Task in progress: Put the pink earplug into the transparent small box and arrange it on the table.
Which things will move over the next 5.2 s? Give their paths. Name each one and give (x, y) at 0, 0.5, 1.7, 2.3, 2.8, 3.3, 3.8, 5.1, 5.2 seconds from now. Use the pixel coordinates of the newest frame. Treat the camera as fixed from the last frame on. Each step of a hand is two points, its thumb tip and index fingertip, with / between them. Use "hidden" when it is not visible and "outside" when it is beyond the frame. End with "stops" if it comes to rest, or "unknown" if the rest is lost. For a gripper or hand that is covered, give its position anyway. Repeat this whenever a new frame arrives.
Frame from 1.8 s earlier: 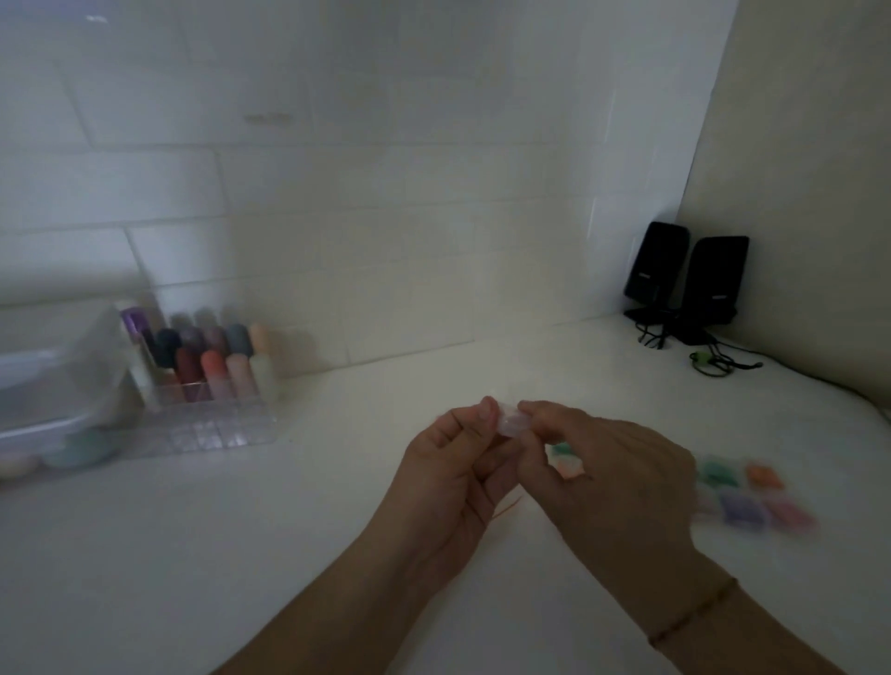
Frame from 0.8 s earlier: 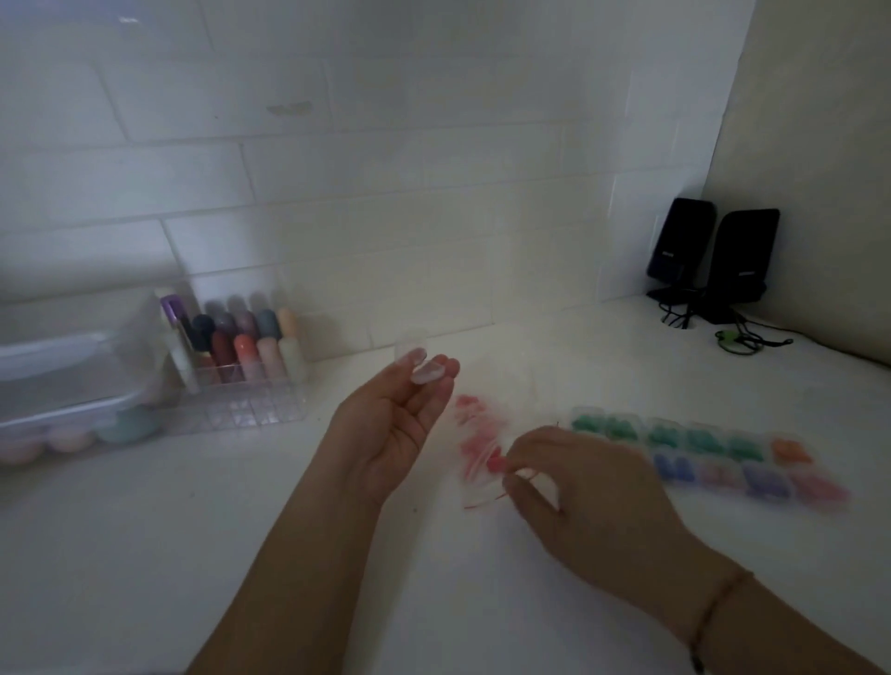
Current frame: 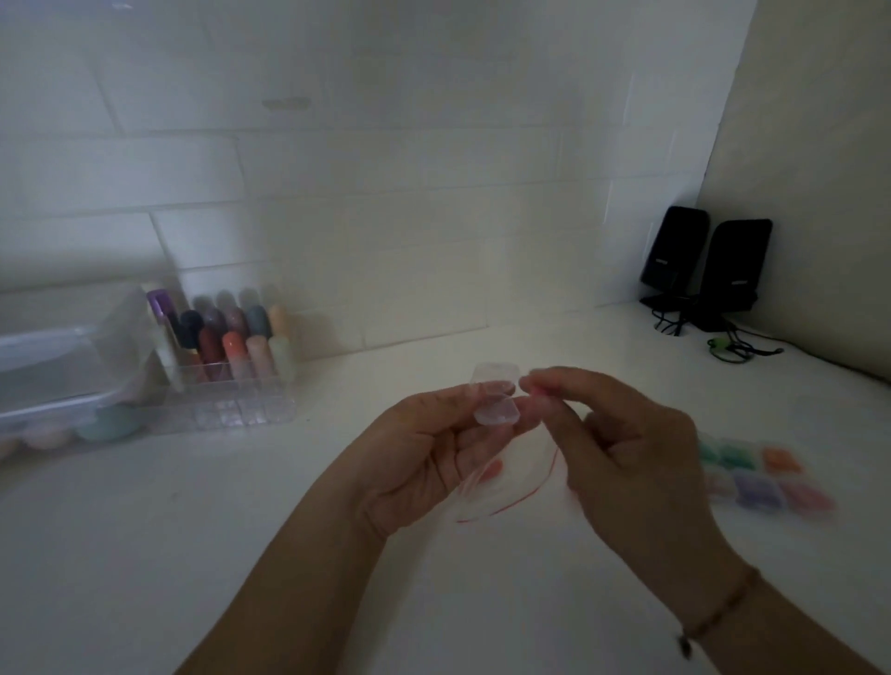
small transparent box: (496, 405) (502, 411) (441, 387) (454, 393) (516, 432) (520, 435) (533, 442) hidden hidden
clear zip bag of earplugs: (504, 480) (504, 480) (500, 445) (483, 445) stops
pink earplug: (533, 391) (506, 421) (450, 392) (453, 401) (512, 439) (511, 440) (522, 445) hidden hidden
pink earplug: hidden hidden hidden (516, 480) (526, 430) (527, 435) (539, 443) hidden hidden
left hand: (485, 400)/(519, 400) (485, 394)/(520, 412) (453, 380)/(462, 378) (442, 360)/(479, 383) (506, 389)/(550, 420) (506, 388)/(552, 422) (541, 475)/(538, 380) (666, 538)/(677, 523) (743, 544)/(744, 524)
right hand: (537, 397)/(530, 369) (511, 424)/(508, 431) (487, 494)/(478, 486) (508, 495)/(503, 480) (526, 441)/(524, 430) (552, 420)/(554, 428) (531, 434)/(537, 440) (794, 410)/(820, 412) (863, 429)/(865, 397)

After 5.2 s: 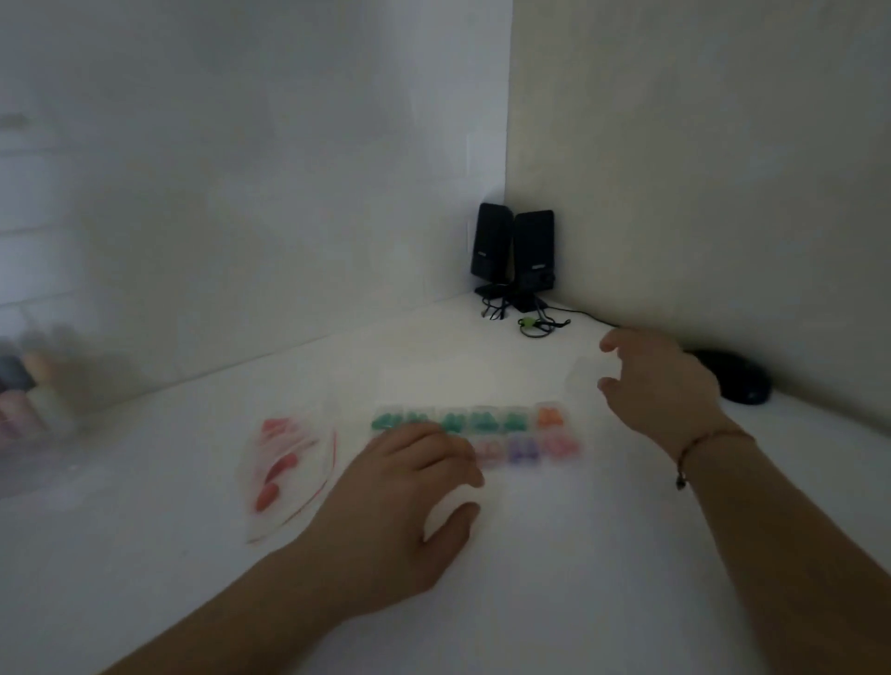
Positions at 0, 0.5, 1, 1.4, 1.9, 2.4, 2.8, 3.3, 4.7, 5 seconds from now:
small transparent box: hidden (634, 386) (431, 406) (418, 390) (423, 401) (427, 389) (429, 390) (422, 399) (420, 376) (365, 398)
left hand: (473, 502)/(479, 483) (552, 453)/(557, 441) (392, 374)/(447, 382) (366, 370)/(428, 380) (380, 383)/(436, 395) (377, 377)/(442, 387) (395, 387)/(425, 387) (401, 402)/(412, 399) (388, 375)/(432, 377) (347, 402)/(371, 399)
right hand: (597, 380)/(600, 353) (615, 391)/(633, 378) (412, 414)/(431, 392) (393, 389)/(385, 367) (399, 398)/(401, 391) (412, 370)/(408, 354) (413, 392)/(419, 392) (413, 408)/(420, 398) (412, 376)/(405, 370) (364, 425)/(349, 381)

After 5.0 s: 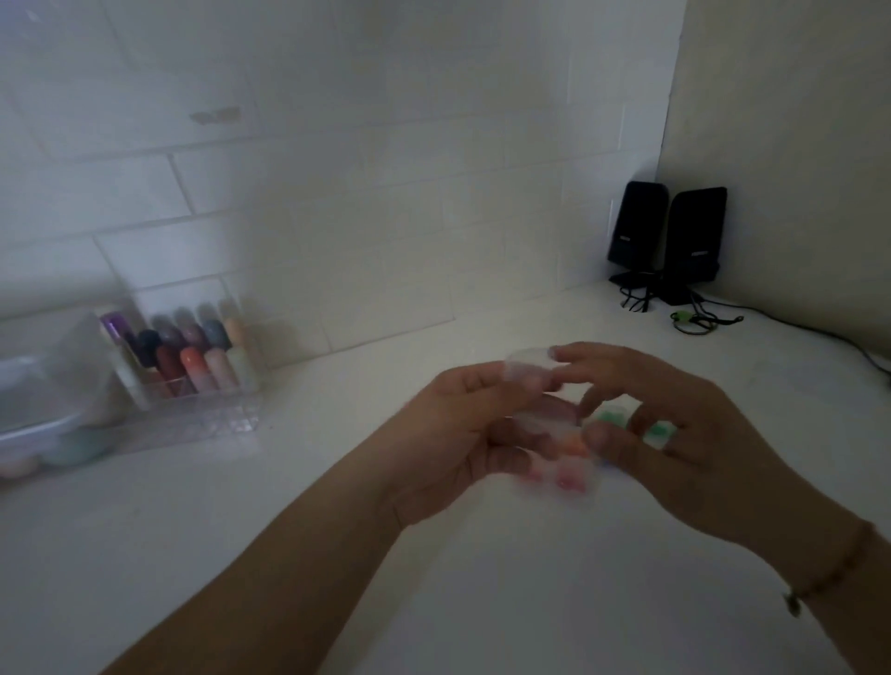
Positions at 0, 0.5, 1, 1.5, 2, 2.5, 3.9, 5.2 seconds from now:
small transparent box: (536, 387) (356, 378) (347, 378) (348, 377) (403, 401) (368, 380) (360, 388) (411, 432)
clear zip bag of earplugs: (437, 431) (437, 431) (418, 438) (416, 446) (421, 482) stops
pink earplug: hidden hidden hidden (413, 490) (414, 393) (371, 390) (358, 400) (403, 438)
left hand: (543, 390)/(561, 389) (364, 352)/(371, 364) (336, 330)/(357, 370) (334, 336)/(365, 366) (384, 338)/(422, 391) (347, 330)/(380, 360) (339, 342)/(373, 365) (424, 407)/(453, 392)
right hand: (579, 418)/(550, 368) (473, 507)/(449, 500) (419, 476)/(414, 476) (413, 495)/(420, 494) (405, 414)/(421, 414) (431, 443)/(447, 462) (420, 491)/(427, 484) (407, 436)/(432, 426)

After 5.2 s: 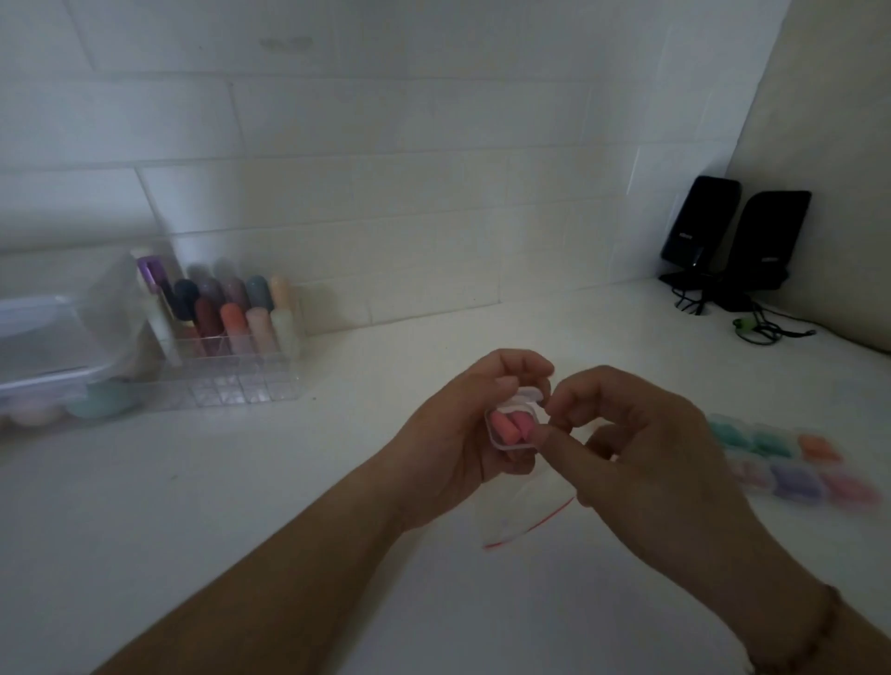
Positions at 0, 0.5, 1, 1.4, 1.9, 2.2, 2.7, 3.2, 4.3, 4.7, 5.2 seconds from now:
small transparent box: (514, 423) (541, 423) (734, 504) hidden hidden hidden hidden hidden hidden hidden hidden
small transparent box: hidden hidden hidden hidden hidden hidden outside (621, 339) (600, 401) (591, 407) (586, 400)
pink earplug: (504, 429) (532, 426) hidden hidden hidden hidden hidden hidden hidden hidden hidden
pink earplug: (525, 425) (551, 423) hidden hidden hidden hidden hidden hidden hidden hidden hidden
left hand: (530, 396)/(552, 383) (549, 438)/(545, 363) (643, 494)/(647, 481) (752, 523)/(720, 498) outside/(854, 395) outside outside (635, 338)/(613, 335) (569, 364)/(611, 371) (595, 393)/(619, 388) (585, 387)/(634, 400)
right hand: (522, 429)/(546, 420) (533, 411)/(533, 418) (738, 497)/(774, 502) (771, 461)/(797, 499) outside outside outside (650, 347)/(644, 323) (595, 409)/(593, 376) (615, 414)/(619, 393) (608, 407)/(606, 369)

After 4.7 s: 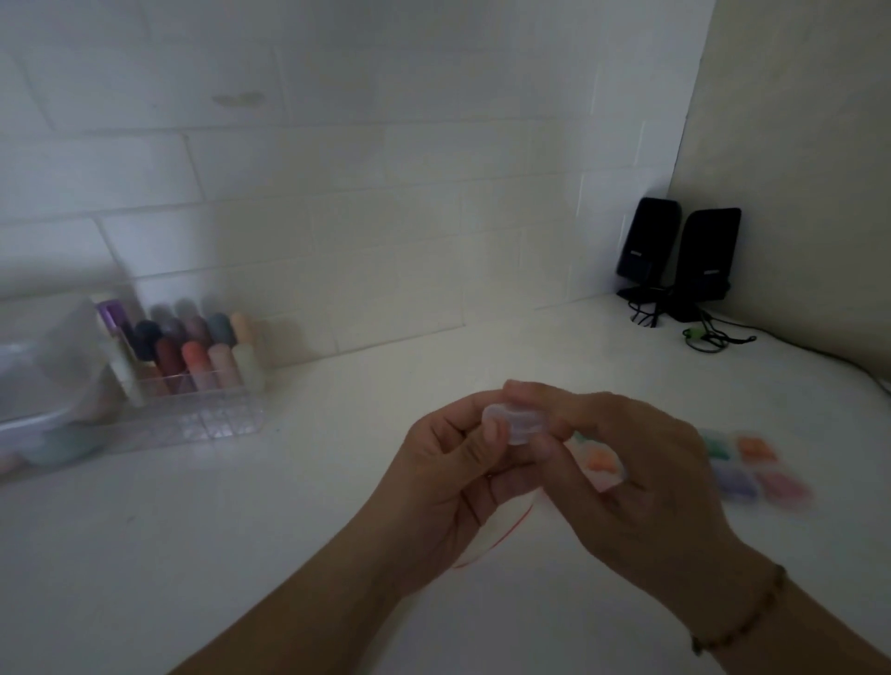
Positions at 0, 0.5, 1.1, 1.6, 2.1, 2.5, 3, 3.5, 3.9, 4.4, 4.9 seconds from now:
small transparent box: (512, 423) (508, 417) (527, 446) (395, 379) (408, 388) (433, 394) (475, 421) (480, 420) (478, 425) (423, 415) (421, 420)
clear zip bag of earplugs: (498, 532) (498, 532) (487, 497) (479, 471) (481, 483) (524, 550) (524, 550) (524, 550) (524, 550) (502, 506) (495, 496)
pink earplug: hidden hidden hidden hidden (481, 479) (613, 472) (527, 407) (480, 432) (471, 436) (418, 423) (417, 428)
left hand: (511, 410)/(547, 403) (504, 405)/(554, 414) (536, 479)/(557, 449) (391, 364)/(408, 371) (410, 379)/(428, 378) (438, 385)/(459, 381) (467, 401)/(504, 408) (478, 396)/(511, 410) (473, 395)/(506, 407) (422, 385)/(441, 397) (421, 388)/(439, 401)
right hand: (531, 428)/(532, 409) (527, 422)/(523, 387) (537, 396)/(539, 397) (460, 516)/(429, 464) (478, 527)/(480, 485) (663, 514)/(615, 459) (524, 401)/(498, 392) (465, 433)/(471, 411) (506, 415)/(523, 426) (518, 541)/(478, 488) (480, 508)/(454, 474)

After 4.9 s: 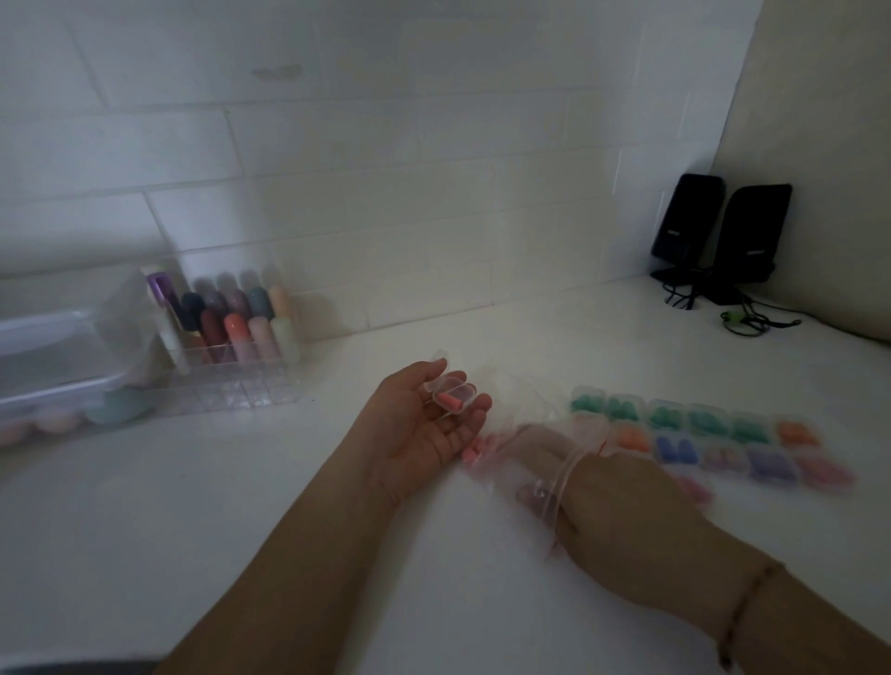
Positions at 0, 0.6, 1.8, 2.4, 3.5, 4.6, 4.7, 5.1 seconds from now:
small transparent box: (454, 394) (454, 396) (536, 428) (537, 429) (740, 419) (713, 495) (713, 495) hidden
clear zip bag of earplugs: (529, 466) (527, 468) (581, 490) stops
pink earplug: (450, 401) (450, 405) (531, 437) (532, 431) hidden hidden hidden hidden
left hand: (454, 362)/(471, 376) (457, 366)/(473, 380) (524, 373)/(579, 410) (554, 438)/(560, 383) (596, 482)/(587, 413) (847, 418)/(834, 389) (853, 416)/(824, 379) outside/(859, 382)
right hand: (513, 477)/(487, 446) (512, 461)/(492, 444) (559, 436)/(538, 428) (606, 386)/(597, 389) (770, 440)/(760, 399) (889, 432)/(889, 415) outside outside

